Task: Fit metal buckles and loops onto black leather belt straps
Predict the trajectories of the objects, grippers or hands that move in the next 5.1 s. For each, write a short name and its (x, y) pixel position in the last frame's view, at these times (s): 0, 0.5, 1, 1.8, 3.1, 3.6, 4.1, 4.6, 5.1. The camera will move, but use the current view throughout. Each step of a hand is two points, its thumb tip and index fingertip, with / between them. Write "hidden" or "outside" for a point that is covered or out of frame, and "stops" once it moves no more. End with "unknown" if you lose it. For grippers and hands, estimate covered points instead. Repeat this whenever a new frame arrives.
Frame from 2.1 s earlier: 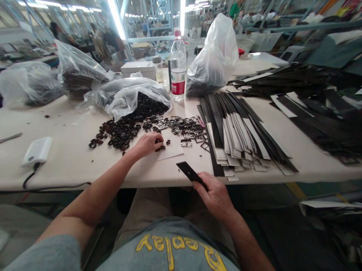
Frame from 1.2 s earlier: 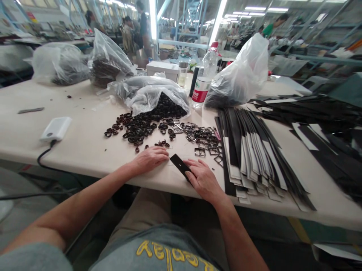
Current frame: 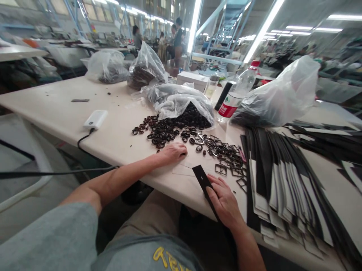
black leather belt strap: (206, 187) (207, 186) (204, 185) (201, 180) (202, 181) (204, 182) (205, 184) stops
small bunch of brown belt loops: (182, 154) (150, 150) (128, 128) (122, 132) stops
left hand: (186, 156)/(186, 157) (149, 156)/(151, 157) (152, 130)/(154, 128) (207, 155)/(214, 154) (212, 149)/(212, 148) (217, 150)/(217, 151) (181, 148)/(187, 146) (150, 150)/(155, 150) (143, 128)/(144, 123)

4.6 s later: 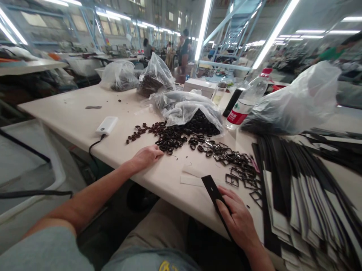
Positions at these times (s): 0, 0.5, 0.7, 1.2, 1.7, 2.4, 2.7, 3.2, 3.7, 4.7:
black leather belt strap: (215, 196) (214, 198) (218, 198) (237, 228) (248, 237) (251, 241) (266, 244) (271, 241) (245, 226) (246, 240)
metal belt buckle: (232, 181) (232, 181) (232, 181) (232, 181) (232, 181) (232, 179) (247, 191) (268, 225) (249, 229) (248, 249)
black belt loop: hidden hidden hidden (226, 208) (241, 220) hidden hidden hidden hidden hidden
left hand: (158, 157)/(162, 158) (152, 135)/(153, 130) (186, 164)/(186, 154) (234, 216)/(228, 204) (250, 227)/(240, 213) (231, 183)/(231, 175) (252, 192)/(248, 190) (264, 225)/(271, 220) (252, 232)/(244, 219) (245, 244)/(246, 228)
right hand: (218, 201)/(213, 198) (219, 200)/(214, 201) (223, 205)/(217, 207) (233, 231)/(238, 221) (242, 237)/(245, 229) (251, 247)/(249, 243) (266, 246)/(252, 245) (267, 237)/(251, 235) (244, 233)/(247, 230) (259, 266)/(242, 262)

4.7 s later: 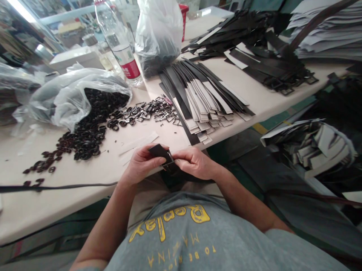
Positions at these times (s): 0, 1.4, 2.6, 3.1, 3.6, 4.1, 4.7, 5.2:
black leather belt strap: (165, 157) (163, 150) (164, 159) (169, 168) (225, 124) (144, 133) (144, 123) (150, 121)
metal belt buckle: (169, 160) (170, 153) (169, 151) (164, 163) (168, 177) (151, 157) (154, 137) (161, 137)
black belt loop: hidden hidden hidden hidden hidden (146, 138) (143, 121) (150, 122)
left hand: (165, 160)/(163, 150) (167, 155)/(165, 151) (149, 153)/(165, 155) (161, 162)/(162, 163) (165, 179)/(173, 183) (154, 160)/(155, 157) (155, 147)/(159, 148) (122, 126)/(123, 123)
right hand: (177, 162)/(170, 170) (169, 162)/(168, 166) (169, 158)/(173, 169) (170, 166)/(181, 174) (167, 169)/(175, 174) (147, 163)/(150, 162) (149, 136)/(147, 141) (155, 134)/(157, 140)

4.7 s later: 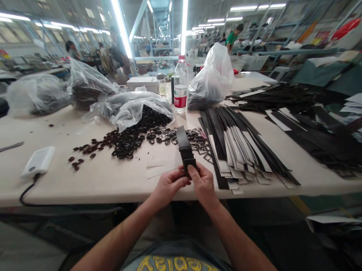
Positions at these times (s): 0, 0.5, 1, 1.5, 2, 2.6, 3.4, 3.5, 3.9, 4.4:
black leather belt strap: (186, 151) (189, 150) (190, 149) (189, 150) (186, 150) (191, 149) (177, 146) (177, 148) (179, 147) (191, 153)
metal belt buckle: (189, 167) (193, 168) (194, 167) (192, 166) (191, 168) (196, 167) (191, 165) (191, 166) (191, 168) (201, 172)
black belt loop: (186, 149) (189, 151) (189, 151) (187, 152) (184, 155) (188, 154) hidden hidden hidden (191, 165)
black belt loop: hidden (158, 140) (156, 137) (183, 159) (188, 164) (189, 162) (185, 161) (185, 162) (187, 163) (194, 169)
left hand: (189, 177)/(189, 179) (158, 142)/(159, 140) (157, 138)/(156, 140) (185, 162)/(181, 163) (188, 167)/(189, 164) (188, 168)/(184, 163) (187, 157)/(188, 157) (186, 157)/(188, 157) (190, 161)/(192, 159) (183, 169)/(184, 162)
right hand: (189, 165)/(182, 168) (191, 164)/(188, 169) (191, 164)/(188, 169) (188, 165)/(186, 170) (185, 169)/(183, 172) (192, 166)/(187, 170) (187, 167)/(187, 172) (187, 167)/(187, 173) (188, 166)/(187, 170) (199, 171)/(193, 175)

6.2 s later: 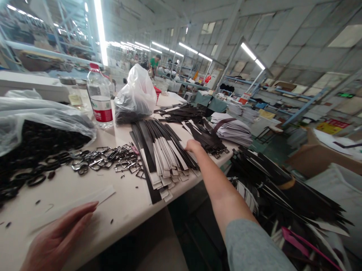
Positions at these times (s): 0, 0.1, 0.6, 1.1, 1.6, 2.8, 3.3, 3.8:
black leather belt strap: hidden hidden (184, 148) (182, 138) (94, 222) (103, 238) (108, 244) (124, 215)
right hand: (185, 150)/(188, 148) (186, 151)/(189, 149) (183, 148)/(188, 147) (181, 133)/(177, 131) (146, 242)/(135, 242) (101, 241)/(105, 239) (101, 244)/(106, 249) (122, 215)/(127, 216)

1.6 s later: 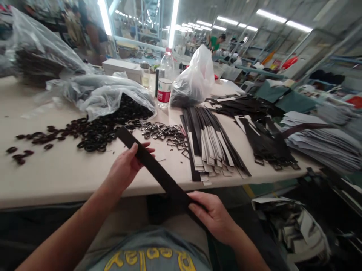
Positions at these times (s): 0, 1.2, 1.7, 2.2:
black leather belt strap: (158, 172) (159, 186) (162, 191) (172, 178)
left hand: (139, 142)/(148, 144) (154, 181)/(153, 176) (159, 188)/(163, 187) (134, 169)/(133, 175)
right hand: (190, 205)/(181, 200) (157, 187)/(159, 187) (159, 188)/(159, 194) (172, 177)/(174, 180)

